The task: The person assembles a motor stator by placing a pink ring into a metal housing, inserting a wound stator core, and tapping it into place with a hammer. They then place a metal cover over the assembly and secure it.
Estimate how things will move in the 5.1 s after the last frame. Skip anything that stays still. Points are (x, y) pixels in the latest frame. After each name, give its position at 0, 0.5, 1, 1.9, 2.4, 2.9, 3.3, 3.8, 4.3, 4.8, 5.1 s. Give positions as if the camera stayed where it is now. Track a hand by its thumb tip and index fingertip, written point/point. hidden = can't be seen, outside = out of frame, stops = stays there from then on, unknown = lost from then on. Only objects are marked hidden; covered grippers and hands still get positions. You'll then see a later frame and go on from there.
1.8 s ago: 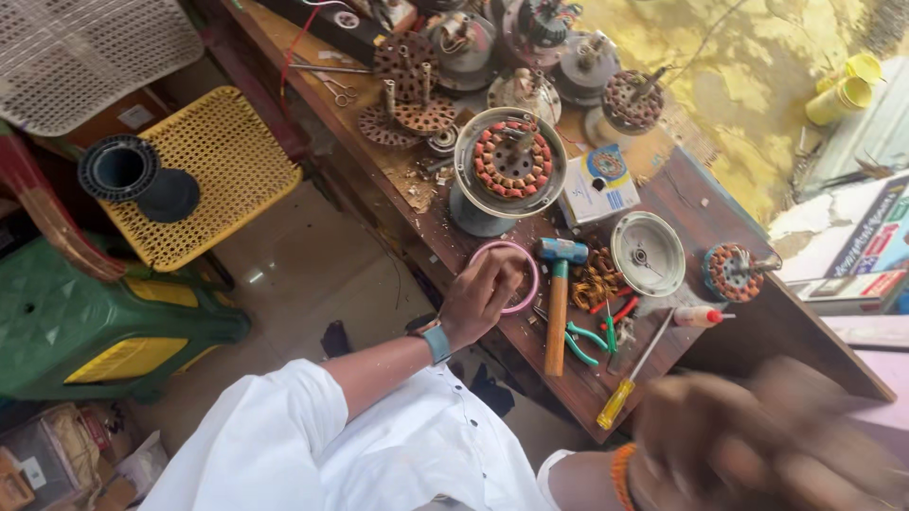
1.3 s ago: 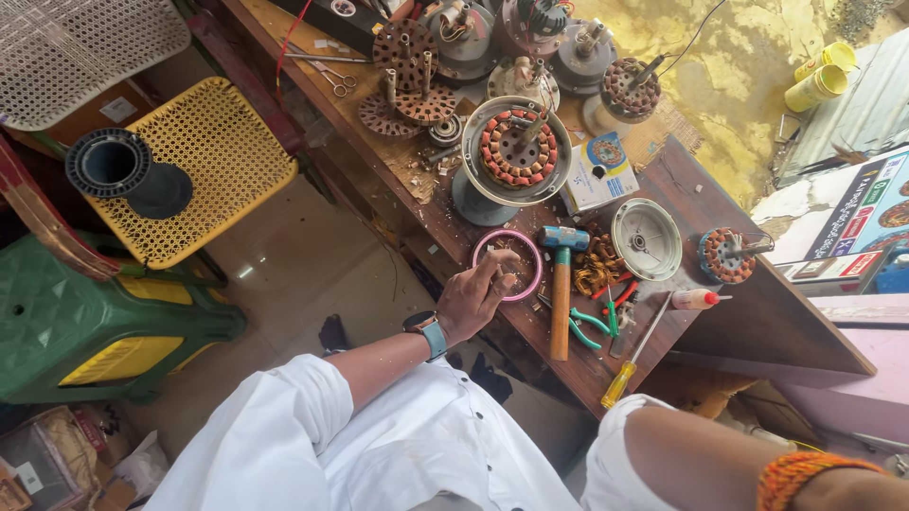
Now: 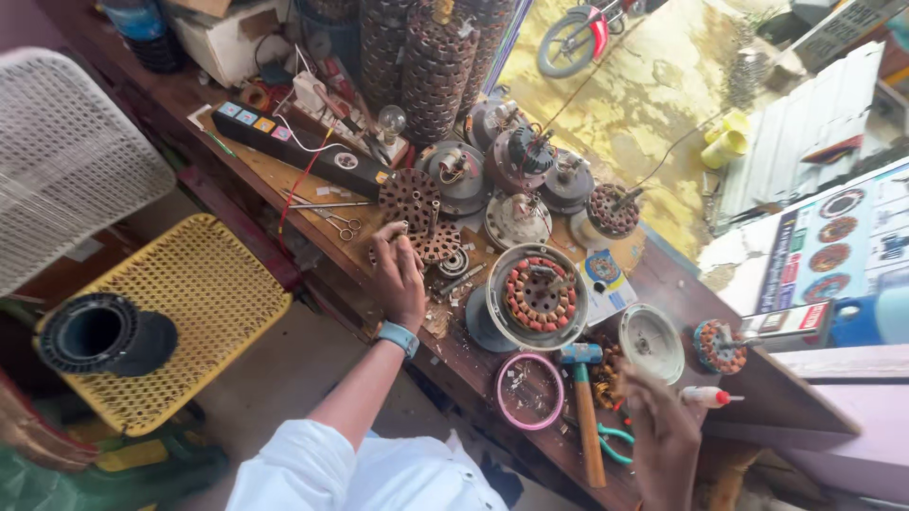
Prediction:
copper-wound stator with red and yellow trim: (540, 294) (540, 294) (540, 294) (520, 314) (534, 323) hidden hidden hidden hidden hidden (596, 365)
cream metal motor housing with grey interior: (537, 298) (537, 298) (537, 298) (519, 314) (514, 314) (764, 262) (768, 266) (780, 292) (654, 449) (582, 468) (535, 392)
grey plastic spool with ribbed rim: (491, 321) (491, 321) (491, 321) (491, 321) (491, 321) (491, 321) (507, 333) (530, 305) (535, 316) (423, 322) (243, 341)
left hand: (405, 241)/(405, 231) (516, 260)/(514, 242) (483, 296)/(477, 285) (478, 330)/(475, 292) (516, 344)/(507, 312) (547, 275)/(545, 241) (482, 321)/(457, 314) (497, 311)/(479, 301) (511, 309)/(498, 289) (405, 301)/(409, 278) (207, 357)/(203, 348)
right hand: (634, 395)/(628, 373) (639, 485)/(635, 467) (641, 470)/(637, 453) (506, 384)/(528, 335) (508, 384)/(540, 336) (756, 289)/(793, 286) (801, 268)/(770, 249) (828, 306)/(810, 299) outside/(690, 497) (622, 510)/(636, 469) (578, 421)/(587, 388)

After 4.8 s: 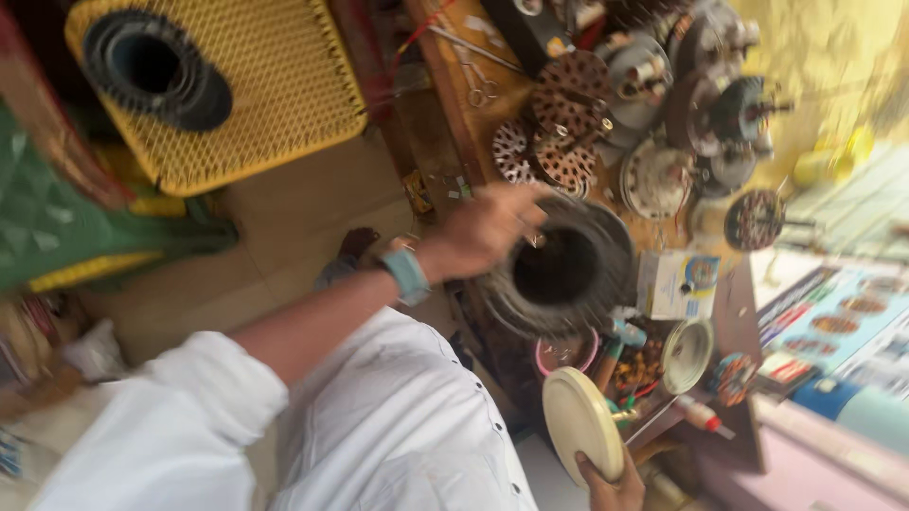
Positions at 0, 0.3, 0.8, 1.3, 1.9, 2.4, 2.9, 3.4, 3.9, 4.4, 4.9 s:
copper-wound stator with red and yellow trim: hidden (642, 347) (595, 280) (573, 276) (556, 256) (573, 276) (566, 273) (608, 299) (627, 263) (603, 275) (645, 325)
cream metal motor housing with grey interior: (582, 423) (601, 359) (571, 273) (562, 262) (626, 282) stops
grey plastic spool with ribbed rim: (557, 264) (330, 163) (278, 94) (270, 87) stops
blue-headed hammer with wooden handle: (612, 358) (612, 358) (612, 358) (612, 358) (590, 358) (607, 388) (630, 458) (629, 419) (597, 415) (611, 378) (611, 378)
left hand: (532, 218)/(544, 192) (278, 152)/(271, 135) (245, 116)/(235, 113) (340, 175)/(346, 174) (502, 278)/(503, 260) (619, 292)/(618, 275) (641, 287)/(598, 299) (667, 312)/(642, 319) (622, 154)/(598, 211) (571, 169)/(567, 215) (689, 261)/(683, 262)
right hand: (581, 454)/(608, 430) (599, 386)/(620, 362) (576, 307)/(595, 278) (531, 306)/(561, 278) (578, 346)/(603, 348) (592, 370)/(591, 367) (615, 441)/(615, 433) (631, 419)/(629, 412) (618, 390)/(600, 396) (657, 346)/(634, 321) (703, 332)/(646, 286)

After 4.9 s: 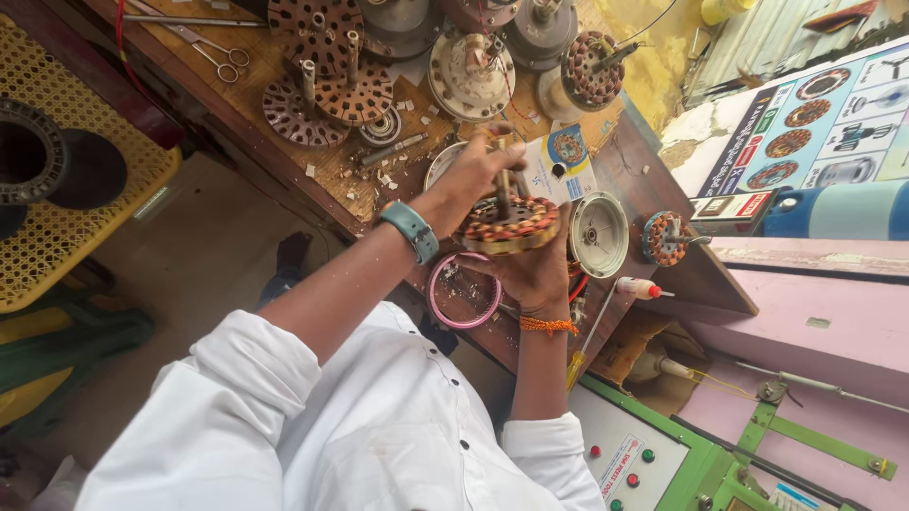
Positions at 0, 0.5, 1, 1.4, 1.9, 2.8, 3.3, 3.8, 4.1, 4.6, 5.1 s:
copper-wound stator with red and yellow trim: (508, 224) (517, 194) (530, 237) (585, 271) (666, 198) (633, 178) stops
cream round metal motor cover: (598, 234) (598, 234) (598, 234) (598, 234) (598, 234) (598, 234) (598, 234) (594, 236) (596, 237) (600, 220) (679, 262)
grey plastic spool with ribbed rim: (20, 153) (20, 153) (20, 153) (20, 153) (20, 153) (20, 153) (20, 153) (20, 153) (20, 153) (47, 185) (106, 209)
left hand: (514, 138)/(516, 143) (485, 134)/(491, 147) (568, 262)/(566, 249) (541, 137)/(540, 128) (416, 264)/(396, 276) (447, 267)/(440, 265) (431, 241)/(426, 240) (322, 264)/(319, 263) (186, 258)/(199, 275) (62, 215)/(62, 216) (81, 217)/(77, 217)
right hand: (571, 205)/(501, 185) (577, 272)/(547, 239) (542, 272)/(560, 243) (613, 275)/(616, 274) (688, 190)/(699, 197) (675, 206)/(672, 213) (601, 312)/(596, 308) (608, 257)/(590, 261) (632, 257)/(622, 253) (655, 247)/(637, 246) (762, 319)/(726, 310)

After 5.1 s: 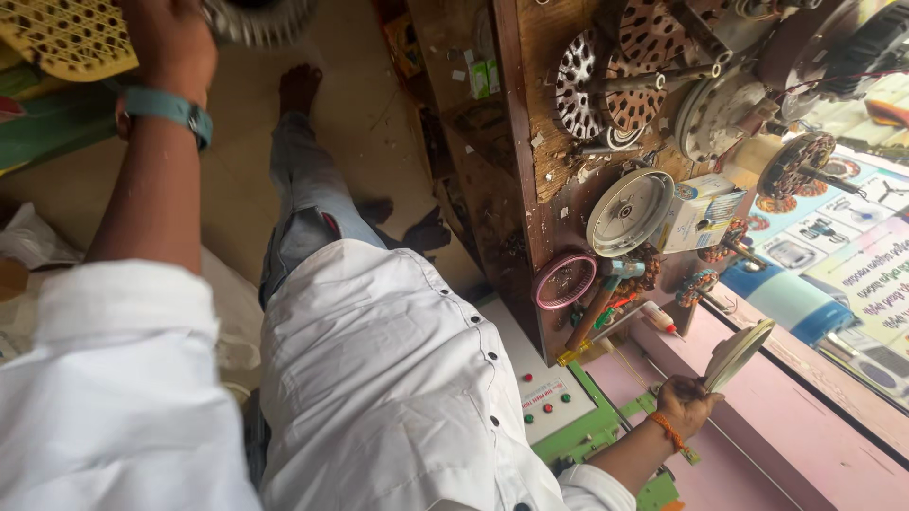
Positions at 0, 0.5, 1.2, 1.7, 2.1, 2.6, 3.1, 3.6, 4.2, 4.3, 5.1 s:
cream round metal motor cover: (739, 355) (677, 361) (637, 372) (640, 294) stops
grey plastic spool with ribbed rim: (256, 11) (512, 245) (598, 234) (548, 213) stops
pink ring: (565, 281) (565, 281) (565, 281) (565, 281) (565, 281) (565, 281) (565, 281) (565, 281) (565, 281) (560, 280) (600, 310)
left hand: outside (477, 187)/(475, 163) (591, 193)/(592, 162) (533, 142)/(519, 163) (517, 152)/(494, 148) (450, 200)/(442, 191) (439, 206)/(431, 192) (433, 206)/(429, 191) (429, 191)/(423, 180) (434, 185)/(428, 175) (484, 175)/(480, 189)
right hand: (734, 391)/(717, 374) (666, 382)/(656, 369) (607, 373)/(605, 353) (608, 330)/(603, 302) (552, 345)/(550, 333) (550, 315)/(546, 305) (609, 352)/(620, 339) (648, 343)/(645, 333) (541, 292)/(545, 282) (523, 282)/(531, 273) (591, 328)/(601, 320)

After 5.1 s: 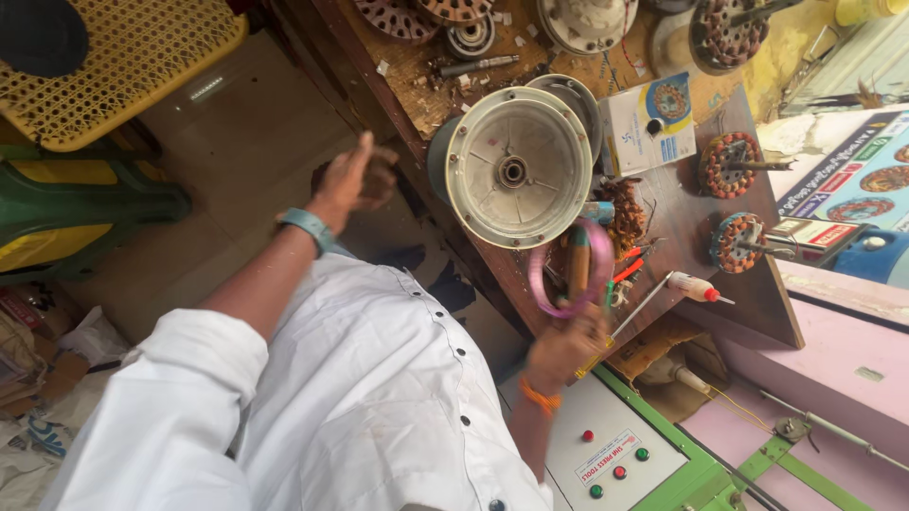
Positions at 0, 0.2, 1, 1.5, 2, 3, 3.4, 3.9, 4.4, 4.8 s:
cream round metal motor cover: (518, 169) (520, 169) (522, 164) (529, 159) (552, 152) (531, 129) stops
pink ring: (571, 268) (661, 264) (535, 161) (543, 163) (557, 157) (538, 129) stops
copper-wound stator with blue rim: (739, 243) (739, 243) (739, 243) (739, 243) (739, 243) (739, 243) (739, 243) (781, 257) (849, 280) (723, 309)
left hand: (376, 140)/(395, 167) (448, 145)/(453, 133) (472, 131)/(477, 109) (487, 130)/(484, 110) (506, 130)/(499, 76) (560, 292)/(560, 285) (693, 224)/(695, 216) unknown
right hand: (580, 302)/(590, 290) (643, 323)/(667, 295) (492, 225)/(493, 189) (564, 206)/(568, 169) (597, 171)/(633, 134) (589, 414)/(590, 403) (545, 433)/(544, 424) (412, 459)/(408, 449) (718, 413)/(713, 385) (742, 364)/(737, 260)

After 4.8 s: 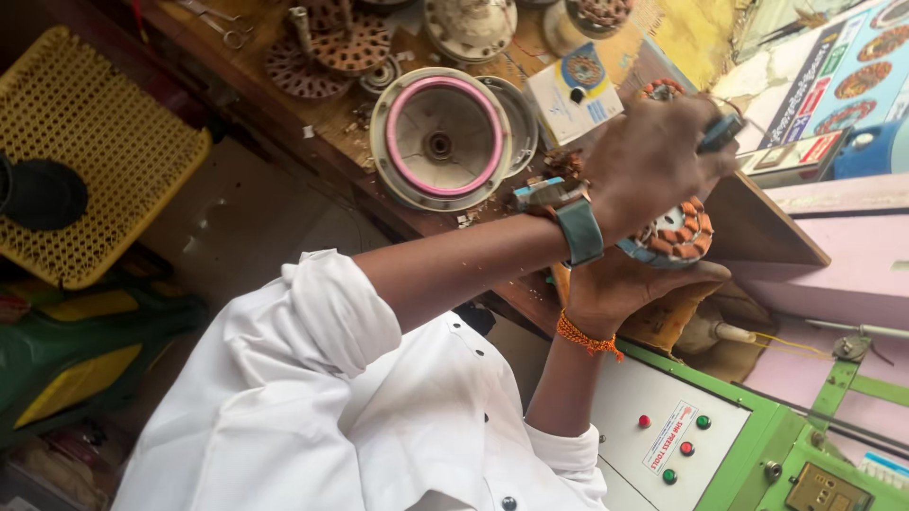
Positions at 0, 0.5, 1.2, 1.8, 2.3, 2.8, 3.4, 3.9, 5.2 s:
copper-wound stator with blue rim: (668, 231) (595, 235) (593, 249) (572, 256) (643, 242) (700, 266) (773, 261) (715, 247) (545, 193)
left hand: (737, 160)/(712, 146) (659, 203)/(695, 180) (687, 236)/(738, 209) (639, 217)/(649, 224) (728, 133)/(749, 119) (721, 87)/(760, 72) (788, 38)/(764, 52) (667, 99)/(655, 98) (488, 142)/(481, 148)
right hand: (720, 282)/(679, 188) (672, 259)/(613, 193) (661, 295)/(605, 212) (681, 289)/(608, 216) (752, 306)/(687, 200) (814, 328)/(792, 245) (889, 318)/(903, 238) (817, 286)/(831, 217) (543, 179)/(603, 146)

